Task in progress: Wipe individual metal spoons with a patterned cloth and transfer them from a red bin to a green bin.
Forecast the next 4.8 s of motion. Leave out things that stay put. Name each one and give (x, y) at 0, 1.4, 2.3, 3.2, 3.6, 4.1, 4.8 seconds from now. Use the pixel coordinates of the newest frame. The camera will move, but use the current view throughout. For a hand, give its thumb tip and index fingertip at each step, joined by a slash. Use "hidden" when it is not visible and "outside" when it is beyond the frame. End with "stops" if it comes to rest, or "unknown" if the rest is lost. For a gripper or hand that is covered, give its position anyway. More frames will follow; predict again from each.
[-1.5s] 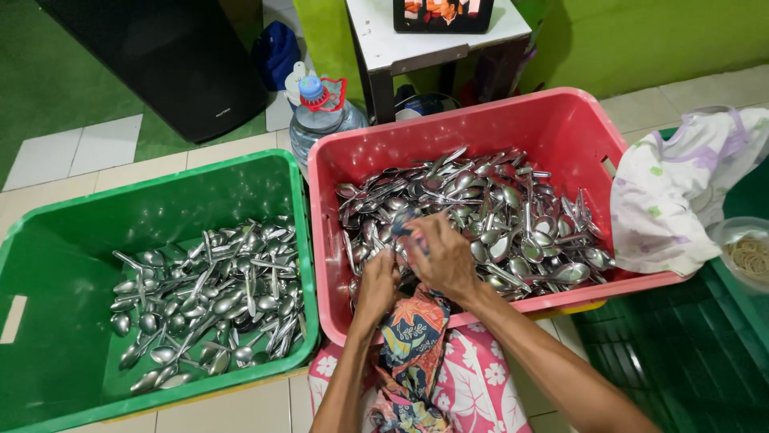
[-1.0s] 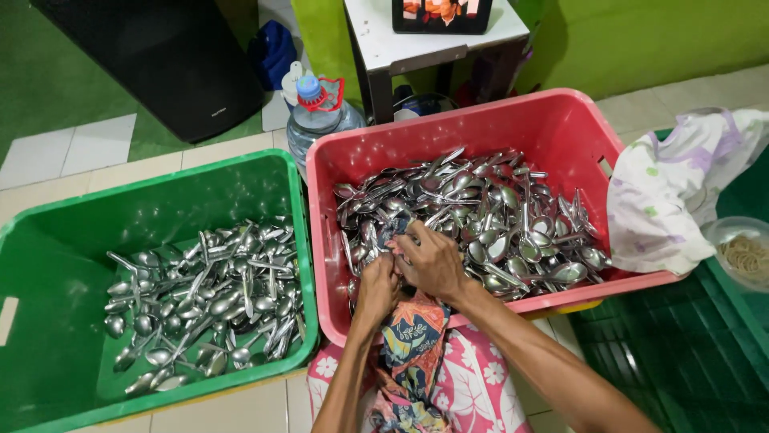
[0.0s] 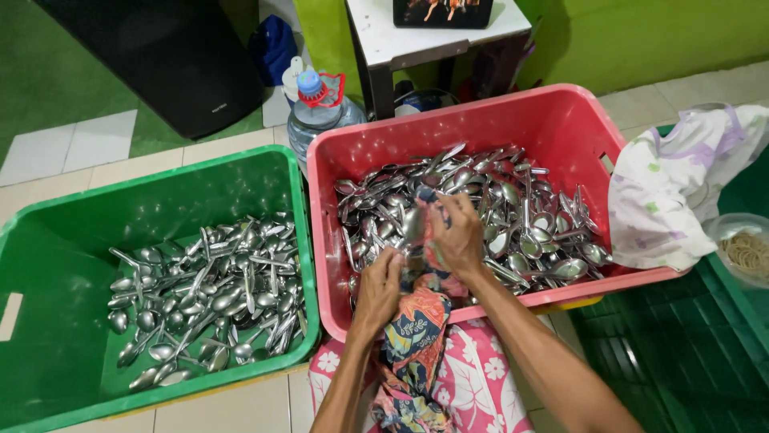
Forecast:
handful of metal spoons: (408, 236) (402, 235) (405, 245) (396, 241) (394, 238) (407, 239) (376, 236)
left hand: (399, 258)/(411, 270) (391, 259)/(401, 265) (399, 261)/(406, 270) (395, 256)/(410, 254) (395, 257)/(403, 244) (385, 234)/(386, 227) (356, 214)/(360, 221)
right hand: (432, 208)/(431, 203) (434, 212)/(442, 205) (433, 209)/(435, 211) (403, 232)/(406, 226) (395, 242)/(405, 250) (408, 239)/(418, 255) (407, 256)/(410, 259)

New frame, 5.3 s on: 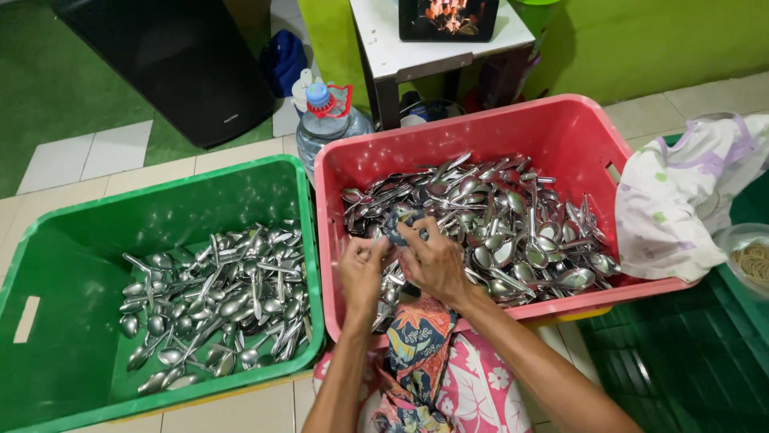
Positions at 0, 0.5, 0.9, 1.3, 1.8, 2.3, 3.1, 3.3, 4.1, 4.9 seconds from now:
handful of metal spoons: (384, 245) (385, 251) (386, 267) hidden hidden hidden hidden hidden hidden hidden
handful of metal spoons: hidden hidden hidden hidden hidden hidden hidden hidden (402, 236) (432, 255)
left hand: (378, 238)/(375, 244) (370, 249)/(375, 251) (389, 267)/(390, 265) (288, 261)/(245, 260) (385, 265)/(378, 256) (374, 260)/(374, 259) (397, 269)/(389, 270) (392, 263)/(389, 265) (408, 234)/(412, 235) (440, 281)/(439, 281)
right hand: (407, 238)/(400, 225) (413, 235)/(407, 217) (417, 240)/(407, 223) (438, 222)/(435, 208) (442, 223)/(443, 209) (446, 223)/(450, 212) (441, 225)/(443, 214) (439, 226)/(443, 214) (434, 225)/(435, 209) (467, 211)/(469, 214)

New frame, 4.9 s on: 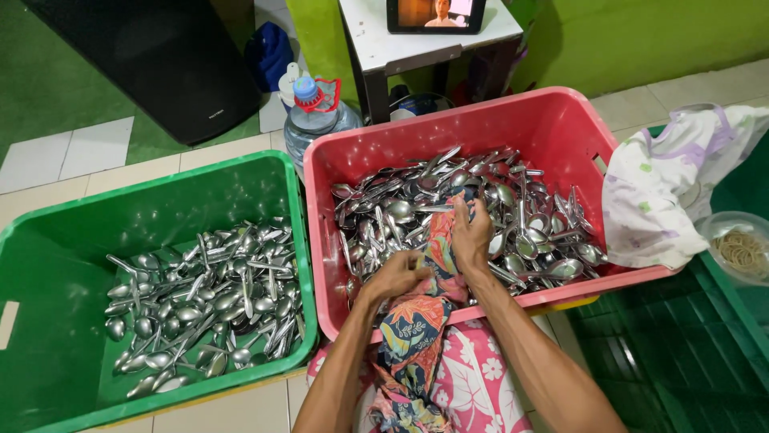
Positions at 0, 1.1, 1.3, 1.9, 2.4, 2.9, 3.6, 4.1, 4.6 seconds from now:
handful of metal spoons: (423, 248) (382, 223) (382, 230) (398, 225) (384, 230) (370, 222) (377, 230) (386, 239) (387, 237)
left hand: (431, 275)/(431, 274) (377, 227)/(384, 228) (375, 227)/(382, 229) (376, 228)/(384, 232) (387, 231)/(390, 241) (377, 227)/(378, 232) (362, 236)/(369, 220) (409, 235)/(404, 244) (389, 246)/(402, 249)
right hand: (457, 203)/(459, 207) (400, 228)/(392, 208) (421, 220)/(413, 195) (447, 209)/(431, 208) (405, 250)/(399, 229) (410, 255)/(415, 248) (409, 229)/(413, 218) (404, 237)/(398, 227) (404, 236)/(397, 225)

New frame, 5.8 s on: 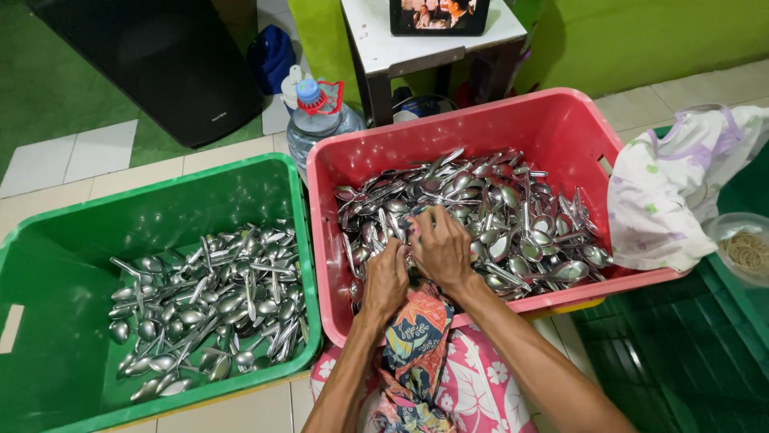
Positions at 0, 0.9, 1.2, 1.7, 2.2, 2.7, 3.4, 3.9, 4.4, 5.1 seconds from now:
dark floral patterned cloth: (416, 327) (419, 329) (417, 324) (417, 317) (420, 318) (426, 308) (421, 323) (417, 327) (414, 328) (419, 307)
handful of metal spoons: (395, 235) (394, 242) (393, 234) (391, 226) (418, 234) (403, 229) (403, 244) (362, 242) (377, 239) hidden
left hand: (400, 250)/(409, 257) (393, 248)/(400, 258) (398, 253)/(412, 257) (387, 242)/(398, 248) (414, 248)/(421, 265) (402, 246)/(413, 261) (402, 222)/(413, 221) (345, 230)/(354, 217) (373, 215)/(390, 207) (377, 218)/(359, 204)
right hand: (417, 232)/(420, 223) (414, 236)/(405, 226) (426, 226)/(420, 215) (426, 219)/(422, 219) (433, 221)/(424, 215) (464, 194)/(448, 205) (399, 250)/(407, 252) (395, 254)/(399, 254) (395, 258)/(384, 232) (448, 214)/(438, 211)

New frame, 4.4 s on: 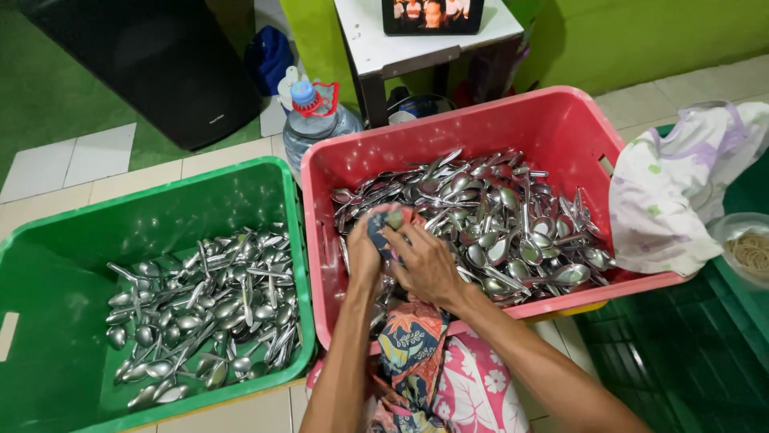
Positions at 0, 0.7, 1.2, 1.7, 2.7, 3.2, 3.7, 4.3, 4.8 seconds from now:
dark floral patterned cloth: (412, 330) (417, 309) (413, 306) (458, 290) (454, 296) (455, 292) (446, 301) (432, 319) (430, 321)
left hand: (371, 216)/(388, 208) (374, 220)/(356, 205) (391, 212)/(402, 228) (377, 207)/(384, 208) (382, 241)/(384, 236) (386, 242)/(388, 238) (367, 224)/(367, 222) (382, 244)/(389, 251) (394, 256)/(406, 258)
right hand: (393, 259)/(382, 234) (446, 215)/(436, 212) (451, 216)/(447, 206) (493, 202)/(472, 201) (488, 199)/(480, 205) (481, 206)/(468, 197) (457, 227)/(458, 214) (431, 224)/(440, 210) (418, 240)/(416, 226)

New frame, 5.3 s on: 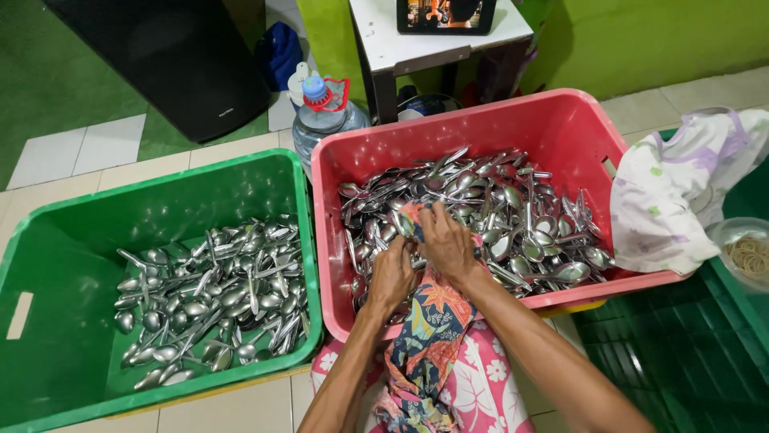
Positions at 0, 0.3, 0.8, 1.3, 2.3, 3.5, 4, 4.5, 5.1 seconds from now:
handful of metal spoons: (402, 233) (406, 224) (399, 226) (397, 229) (404, 232) (410, 228) (404, 231) (421, 228) (420, 231)
left hand: (406, 250)/(417, 255) (400, 245)/(409, 253) (403, 251)/(410, 254) (396, 249)/(403, 254) (410, 256)/(415, 262) (407, 244)/(417, 253) (399, 239)/(409, 250) (415, 246)/(411, 228) (395, 225)/(396, 218)
right hand: (418, 237)/(424, 222) (434, 216)/(447, 204) (419, 233)/(425, 209) (425, 237)/(431, 215) (424, 229)/(430, 216) (440, 209)/(436, 220) (417, 227)/(421, 231) (432, 230)/(438, 233) (413, 236)/(418, 240)

